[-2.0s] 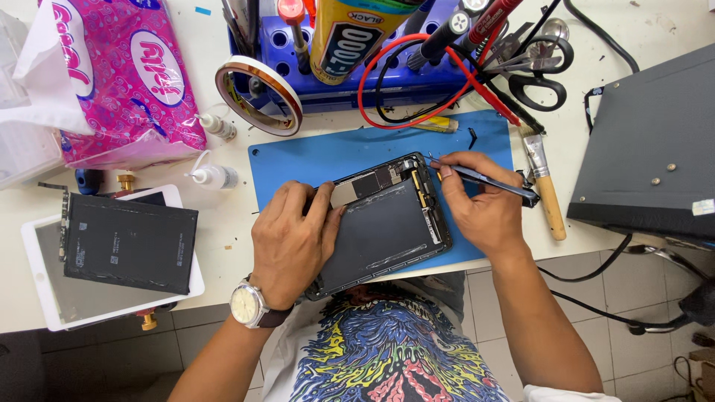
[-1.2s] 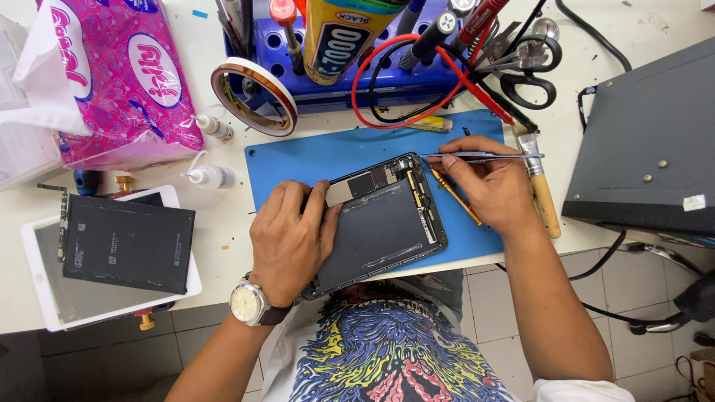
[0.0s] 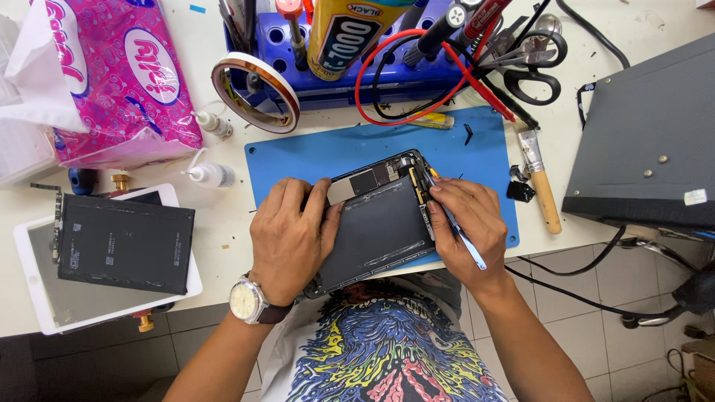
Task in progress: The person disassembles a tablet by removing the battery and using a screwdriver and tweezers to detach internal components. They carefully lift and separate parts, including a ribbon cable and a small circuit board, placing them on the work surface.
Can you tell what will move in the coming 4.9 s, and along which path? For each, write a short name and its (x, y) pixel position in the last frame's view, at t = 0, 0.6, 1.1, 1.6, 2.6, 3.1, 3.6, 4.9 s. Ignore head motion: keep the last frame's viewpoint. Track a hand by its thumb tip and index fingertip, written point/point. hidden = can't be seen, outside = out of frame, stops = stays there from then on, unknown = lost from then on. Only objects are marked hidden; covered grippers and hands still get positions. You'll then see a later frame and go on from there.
metal tweezers: (456, 226) (459, 217) (458, 218) (440, 227) (443, 223) (437, 226) (443, 226) (468, 228)
left hand: (336, 201)/(326, 183) (335, 201)/(325, 183) (335, 201)/(324, 182) (335, 201)/(325, 183) (335, 201)/(324, 183) (335, 202)/(325, 183) (336, 201)/(325, 183) (412, 161)/(410, 161)
right hand: (430, 200)/(429, 190) (433, 192)/(431, 182) (430, 193)/(431, 181) (414, 198)/(413, 185) (419, 196)/(419, 183) (419, 196)/(415, 184) (422, 196)/(419, 184) (430, 208)/(427, 192)

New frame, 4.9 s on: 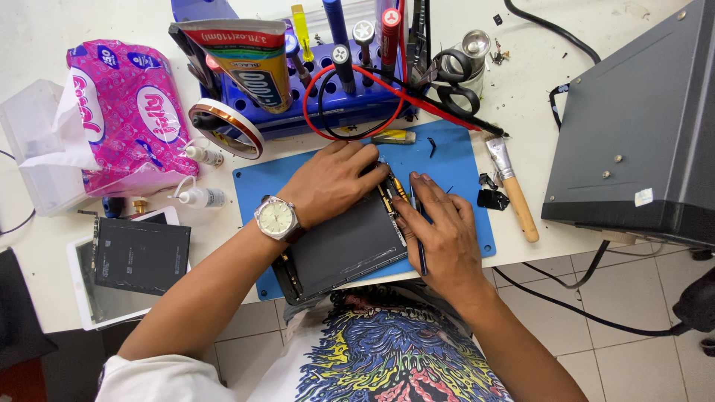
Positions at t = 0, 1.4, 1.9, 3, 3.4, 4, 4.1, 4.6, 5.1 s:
metal tweezers: (419, 232) (422, 222) (415, 197) stops
gold precision screwdriver: (400, 189) (400, 189) (400, 189) (400, 189) (400, 189) (434, 171) (441, 170) (403, 149) (393, 149)
left hand: (378, 173)/(378, 172) (370, 173)/(367, 176) (370, 176)/(366, 180) (351, 202)/(363, 181) (356, 209)/(382, 189) (374, 199)/(375, 177) stops
right hand: (396, 215)/(391, 200) (409, 216)/(401, 197) (437, 201)/(409, 188) (417, 209)/(413, 195) (407, 228)/(411, 207) (445, 184)/(450, 175) (452, 176)/(463, 166) (409, 148)/(421, 114) (401, 153)/(405, 125)

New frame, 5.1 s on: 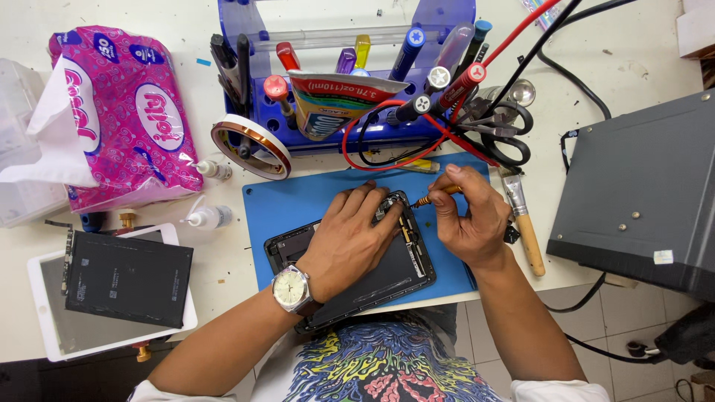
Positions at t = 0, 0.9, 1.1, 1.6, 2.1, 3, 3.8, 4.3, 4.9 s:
gold precision screwdriver: (438, 194) (422, 197) (419, 203) (424, 206) (427, 212) (427, 212) (435, 205) (434, 207) (483, 216)
left hand: (396, 224)/(398, 207) (397, 227)/(398, 209) (396, 226)/(399, 207) (395, 226)/(400, 207) (397, 227)/(400, 207) (395, 226)/(399, 207) (397, 229)/(400, 208) (396, 229)/(400, 208) (411, 231)/(406, 216)
right hand: (437, 192)/(446, 167) (415, 194)/(414, 171) (412, 203)/(407, 191) (421, 198)/(417, 181) (423, 200)/(412, 184) (416, 211)/(415, 181) (425, 202)/(426, 169) (432, 202)/(431, 167) (486, 208)/(512, 169)

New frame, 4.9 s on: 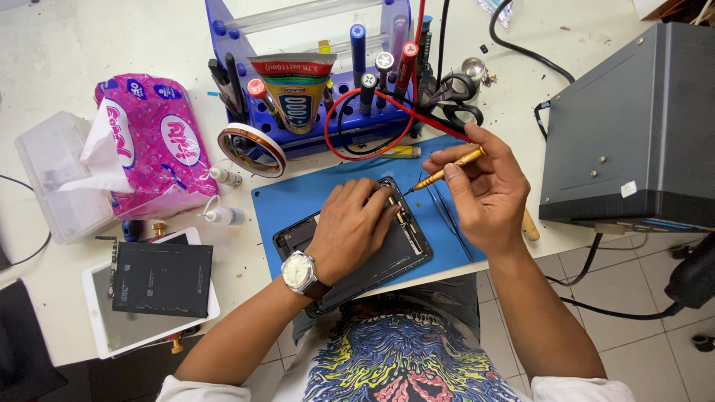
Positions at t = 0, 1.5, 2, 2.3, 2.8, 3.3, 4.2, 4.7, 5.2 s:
gold precision screwdriver: (446, 171) (455, 178) (448, 186) stops
short black adhesive strip: hidden hidden hidden hidden (403, 211) (401, 214) (401, 229) (409, 200) (321, 188)
left hand: (397, 206)/(391, 193) (387, 197)/(377, 198) (392, 211)/(395, 212) (391, 213)/(402, 191) (398, 225)/(407, 200) (396, 218)/(397, 222) (391, 230)/(392, 233) (363, 223)/(362, 206) (359, 258)/(352, 237)
right hand: (451, 167)/(466, 128) (461, 178)/(477, 180) (454, 189)/(457, 184) (454, 188)/(457, 181) (407, 214)/(402, 214) (406, 210)/(404, 214) (409, 230)/(404, 230) (420, 203)/(414, 202) (319, 181)/(315, 180)

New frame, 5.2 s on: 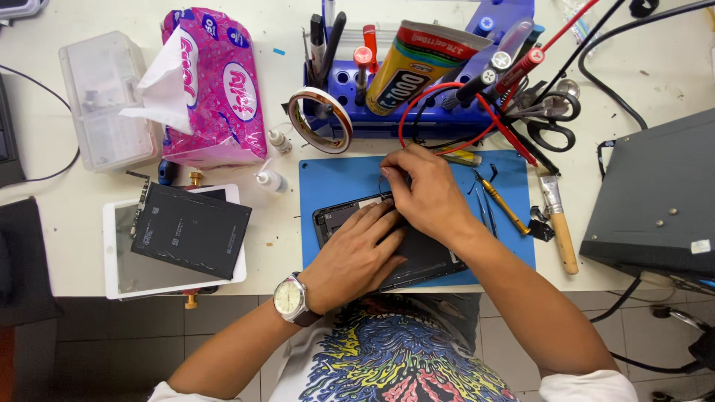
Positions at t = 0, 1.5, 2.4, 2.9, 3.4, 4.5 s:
left hand: (404, 254)/(401, 232) (430, 218)/(428, 195) (415, 212)/(416, 202) (450, 236)/(444, 230) (444, 239)/(448, 226) (434, 238)/(434, 240)
right hand: (386, 168)/(381, 166) (456, 245)/(460, 221) (455, 251)/(461, 228) (460, 253)/(462, 236) (467, 263)/(469, 241) (462, 244)/(460, 224)

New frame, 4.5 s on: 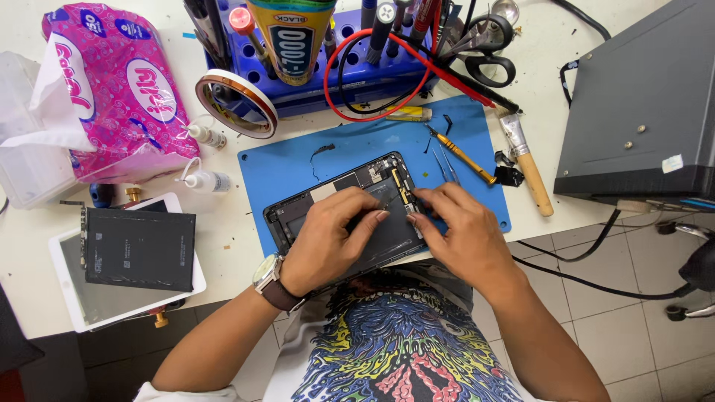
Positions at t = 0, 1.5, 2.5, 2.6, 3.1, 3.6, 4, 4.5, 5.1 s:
long thin black adhesive strip: (399, 203) (340, 172) (331, 141) stops
left hand: (381, 212)/(383, 214) (306, 194)/(312, 188) (292, 170)/(282, 172) (302, 171)/(293, 171) (360, 189)/(351, 170) (366, 193)/(356, 171) (362, 193)/(359, 171) (369, 199)/(374, 180) (404, 207)/(403, 181)
right hand: (418, 211)/(412, 190) (353, 164)/(349, 158) (373, 145)/(375, 141) (400, 147)/(397, 141) (429, 200)/(417, 194) (407, 216)/(415, 191) (413, 213)/(415, 188) stops

